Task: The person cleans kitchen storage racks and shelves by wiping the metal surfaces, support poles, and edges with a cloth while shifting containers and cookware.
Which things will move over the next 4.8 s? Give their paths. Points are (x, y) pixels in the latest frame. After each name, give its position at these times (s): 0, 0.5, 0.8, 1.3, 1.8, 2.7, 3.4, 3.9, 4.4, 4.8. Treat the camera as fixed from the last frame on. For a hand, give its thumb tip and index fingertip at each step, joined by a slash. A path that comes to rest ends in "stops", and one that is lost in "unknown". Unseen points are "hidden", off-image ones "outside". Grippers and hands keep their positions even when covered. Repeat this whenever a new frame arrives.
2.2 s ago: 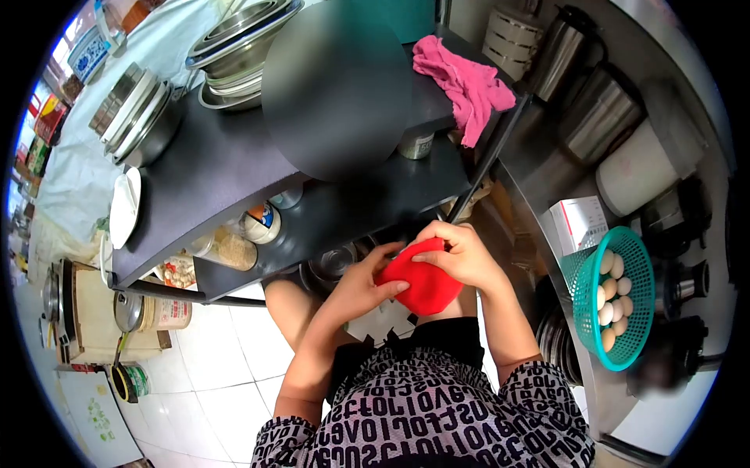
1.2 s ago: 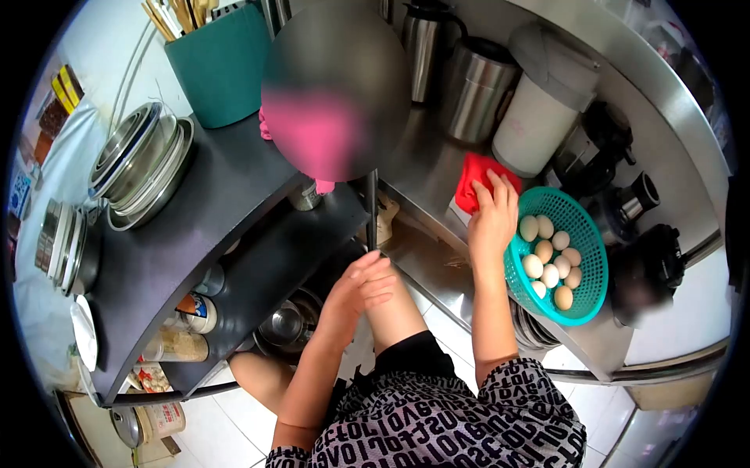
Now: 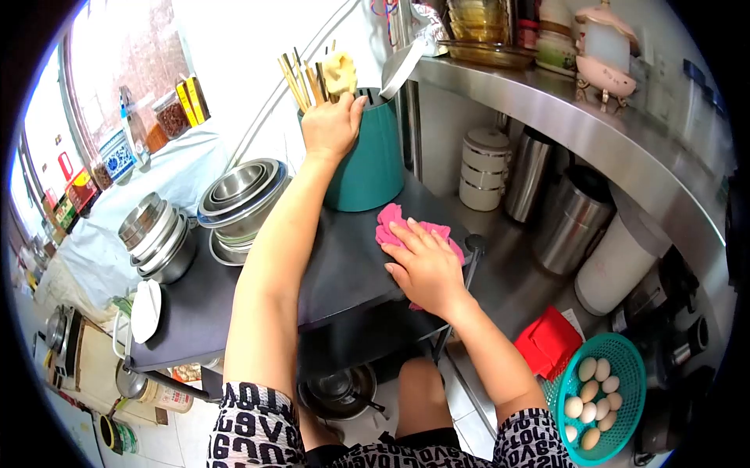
pink cleaning cloth: (412, 234) (389, 229) (342, 185) (397, 182) (398, 172) (399, 156) (402, 139) (406, 176) (410, 195) (411, 235)
teal utensil holder with utensils: (363, 156) (350, 104) (344, 87) (323, 112) (332, 103) (348, 142) (354, 150) (353, 153) (345, 150) (345, 150)
left hand: (364, 97)/(346, 108) (325, 28)/(312, 52) (314, 2)/(308, 24) (293, 40)/(284, 61) (300, 30)/(291, 52) (358, 96)/(344, 106) (346, 96)/(334, 109) (362, 124)/(345, 109) (335, 177)/(333, 140) (208, 323)/(208, 317)
right hand: (390, 267)/(390, 247) (390, 257)/(359, 239) (350, 200)/(330, 187) (411, 206)/(386, 193) (368, 185)/(357, 176) (407, 163)/(395, 158) (406, 149)/(403, 144) (403, 180)/(404, 177) (393, 182)/(399, 175) (392, 258)/(404, 247)

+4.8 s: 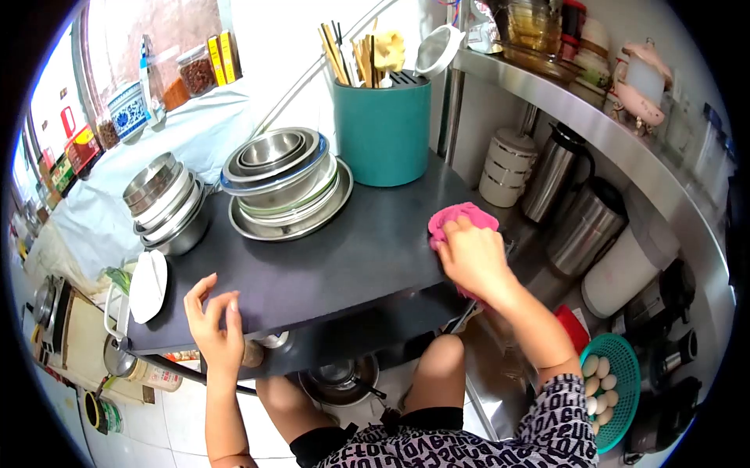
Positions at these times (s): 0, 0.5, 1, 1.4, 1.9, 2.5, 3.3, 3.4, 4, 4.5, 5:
pink cleaning cloth: (461, 222) (438, 242) (462, 212) (478, 216) (486, 215) (417, 350) (512, 251) (513, 248) (508, 248) (516, 225) (508, 259)
left hand: (232, 305)/(232, 297) (234, 298)/(230, 290) (323, 299)/(312, 282) (314, 297)/(307, 283) (313, 298)/(307, 284) (311, 296)/(306, 285) (309, 296)/(307, 285) stops
right hand: (440, 243)/(451, 233) (444, 265)/(451, 253) (473, 227)/(471, 218) (467, 221)/(477, 221) (486, 221)/(492, 213) (429, 322)/(434, 316) (500, 207)/(513, 201) (502, 204)/(515, 198) (479, 214)/(483, 211) (519, 177)/(525, 169) (499, 220)/(500, 216)

